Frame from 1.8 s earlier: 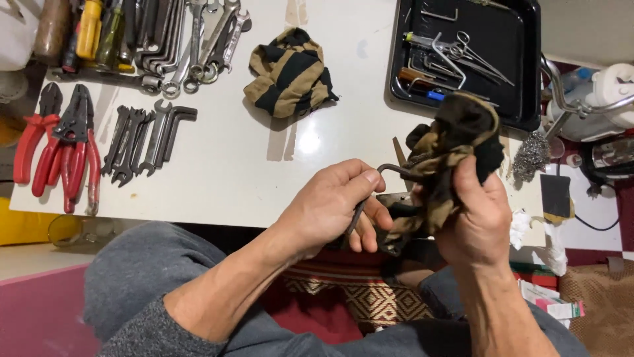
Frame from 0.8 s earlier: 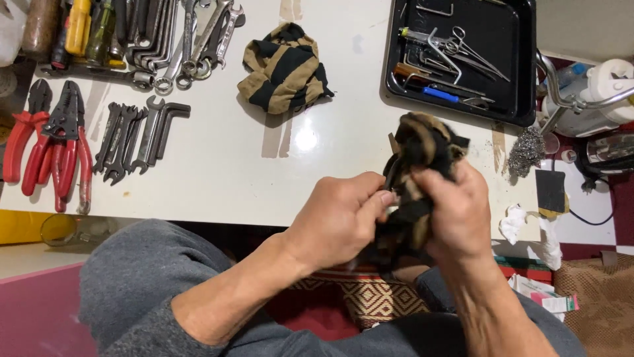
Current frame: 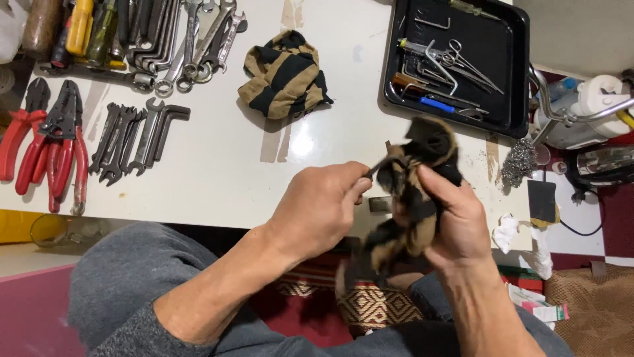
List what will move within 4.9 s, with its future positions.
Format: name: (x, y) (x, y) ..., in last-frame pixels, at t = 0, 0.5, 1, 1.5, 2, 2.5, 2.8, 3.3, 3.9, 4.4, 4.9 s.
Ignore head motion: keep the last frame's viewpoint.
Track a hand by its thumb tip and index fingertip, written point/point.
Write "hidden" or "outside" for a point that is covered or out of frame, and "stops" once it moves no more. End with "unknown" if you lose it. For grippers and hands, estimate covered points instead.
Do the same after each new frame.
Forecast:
thin dark hex key: (374, 170) (383, 179) (379, 175) hidden hidden hidden (384, 179) (283, 168) (110, 150) (117, 148) (122, 146)
ragged black and tan striped cloth: (414, 193) (416, 169) (416, 178) (401, 187) (392, 194) (391, 187) (406, 202) (379, 185) (378, 204) (384, 199) (384, 198)
left hand: (362, 179)/(371, 184) (374, 188)/(379, 201) (376, 183)/(373, 174) (377, 153)/(374, 157) (355, 153)/(355, 164) (367, 173)/(360, 180) (355, 150)/(351, 165) (354, 169)/(358, 178) (158, 106)/(146, 115) (193, 126)/(181, 126) (159, 154)/(147, 159)
right hand: (423, 166)/(413, 168) (410, 172)/(408, 175) (450, 163)/(409, 156) (408, 183)/(398, 175) (394, 197)/(379, 182) (389, 181)/(392, 165) (421, 180)/(403, 175) (369, 200)/(375, 176) (377, 216)/(369, 193) (378, 212)/(376, 190) (379, 209)/(378, 188)

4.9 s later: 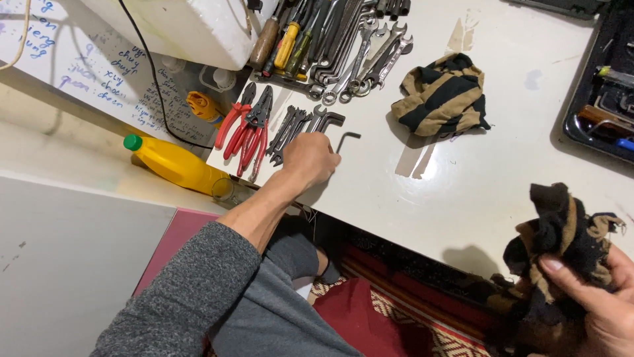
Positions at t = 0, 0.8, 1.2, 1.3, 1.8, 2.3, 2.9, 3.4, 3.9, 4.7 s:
thin dark hex key: (341, 145) (321, 139) (314, 147) (314, 147) (314, 147) (326, 140) (334, 135) (347, 141) (439, 152) (500, 170)
ragged black and tan striped cloth: (555, 258) hidden hidden hidden (570, 229) (594, 206) (488, 217) (508, 212) stops
black and tan striped cloth: (441, 97) (441, 97) (441, 97) (441, 97) (441, 97) (441, 97) (441, 97) (456, 103) (488, 148) (534, 176)
left hand: (335, 158)/(325, 161) (312, 142)/(304, 141) (321, 109)/(312, 120) (314, 83)/(323, 107) (309, 58)/(365, 88) (349, 66)/(399, 108) (321, 153)/(313, 151) (345, 173)/(339, 172) (433, 175)/(429, 167) (483, 193)/(489, 190)

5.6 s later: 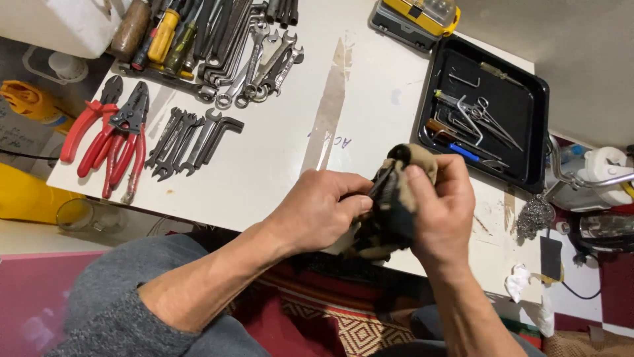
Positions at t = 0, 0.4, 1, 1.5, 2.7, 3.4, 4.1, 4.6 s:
thin dark hex key: (377, 184) (366, 156) hidden hidden hidden hidden hidden (409, 180)
black and tan striped cloth: (398, 193) (401, 196) (399, 202) (417, 208) (457, 200) (449, 209) (476, 223) (462, 228)
left hand: (367, 202)/(377, 197) (355, 178)/(364, 177) (374, 197)/(382, 217) (381, 198)/(390, 213) (407, 203)/(414, 218) (407, 192)/(411, 211) (417, 201)/(419, 219) (393, 172)/(392, 188)
right hand: (413, 170)/(418, 165) (449, 162)/(443, 165) (409, 162)/(407, 168) (422, 166)/(407, 191) (455, 165)/(445, 167) (438, 160)/(437, 163) (440, 175)/(438, 177) (411, 188)/(422, 181)

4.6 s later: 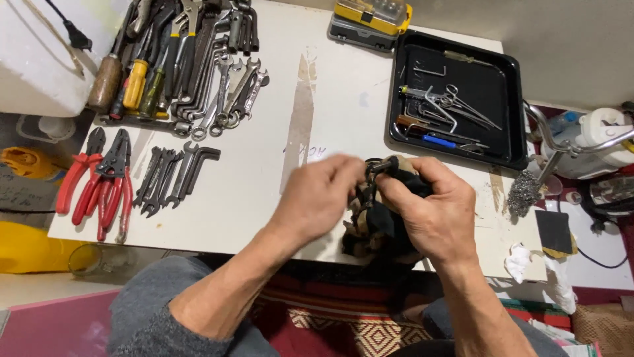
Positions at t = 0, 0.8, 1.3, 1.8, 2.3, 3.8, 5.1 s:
thin dark hex key: (372, 174) (368, 154) (376, 162) (394, 159) hidden (366, 174) (373, 187)
black and tan striped cloth: (396, 208) (394, 202) (401, 191) (392, 201) (394, 203) (403, 196) (391, 228)
left hand: (362, 169)/(367, 185) (341, 143)/(353, 167) (359, 175)/(368, 172) (371, 176)/(379, 185) (374, 176)/(382, 172) (351, 179)/(363, 179) (363, 181)/(383, 180)
right hand: (381, 181)/(390, 173) (394, 178)/(395, 166) (420, 148)/(413, 151) (400, 156)/(394, 161) (412, 151)/(403, 165) (400, 163)/(393, 177) (388, 182)/(378, 182)

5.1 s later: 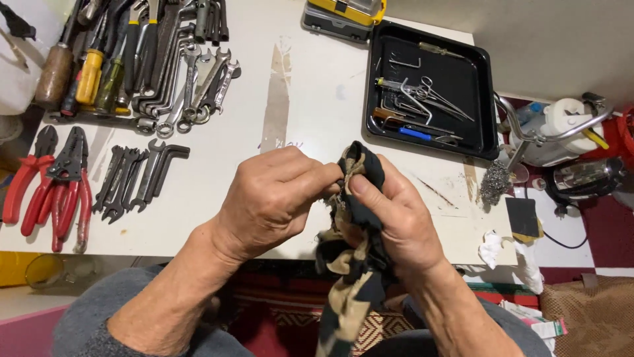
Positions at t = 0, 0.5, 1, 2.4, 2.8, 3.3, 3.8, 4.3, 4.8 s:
thin dark hex key: (338, 182) (330, 171) (322, 161) (340, 170) (324, 184) (349, 184) (351, 162) (276, 169) (213, 175)
black and tan striped cloth: (359, 223) (351, 222) (351, 223) (349, 233) (350, 203) (362, 183) (343, 210) (339, 197) (342, 210)
left hand: (328, 176)/(348, 175) (322, 180)/(339, 182) (300, 142)/(314, 137) (320, 179)/(321, 194) (318, 168)/(332, 182) (335, 197)/(346, 191) (323, 182)/(334, 176) (321, 186)/(330, 188) (175, 212)/(178, 213)
right hand: (354, 176)/(343, 176) (347, 180)/(341, 192) (354, 176)/(344, 195) (353, 159)/(346, 189) (378, 158)/(364, 171) (366, 159)/(363, 159) (364, 164)/(347, 166) (349, 162)/(352, 167) (361, 158)/(348, 161)

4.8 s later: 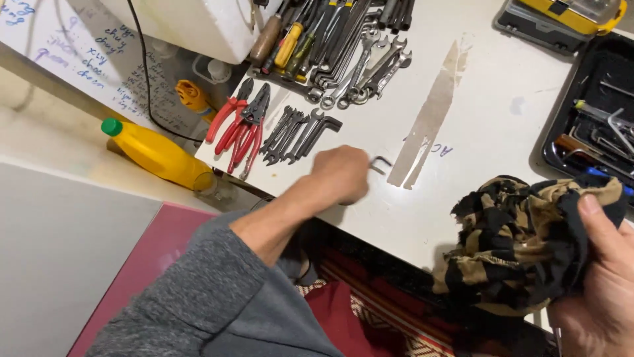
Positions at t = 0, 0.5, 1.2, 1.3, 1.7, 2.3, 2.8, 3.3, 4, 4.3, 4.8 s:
thin dark hex key: (372, 164) (344, 167) stops
black and tan striped cloth: (530, 248) (535, 243) (456, 220) (443, 220) (432, 216) (483, 219) (522, 221) (552, 229) (584, 223) (580, 264) (595, 231)
short dark hex key: (316, 136) (316, 136) (316, 136) (316, 136) (333, 138) (338, 143) (374, 148) stops
thick dark hex key: (310, 134) (310, 134) (310, 134) (310, 134) (331, 130) (335, 124) (486, 211) (505, 229) (531, 228) (535, 208) (560, 221)
left hand: (351, 183)/(351, 185) (328, 154)/(309, 156) (312, 153)/(308, 150) (313, 153)/(309, 150) (321, 157)/(315, 153) (331, 144)/(323, 145) (467, 229)/(470, 223) (481, 246)/(490, 244) (512, 246)/(520, 245) (510, 229)/(507, 228) (528, 243)/(538, 243)
right hand: (588, 200)/(562, 199) (617, 203)/(574, 196) (473, 227)/(465, 207) (441, 236)/(439, 214) (419, 250)/(430, 212) (501, 213)/(496, 195) (515, 205)/(518, 196) (543, 222)/(541, 215) (591, 209)/(568, 213) outside/(615, 197) (618, 200)/(602, 207)

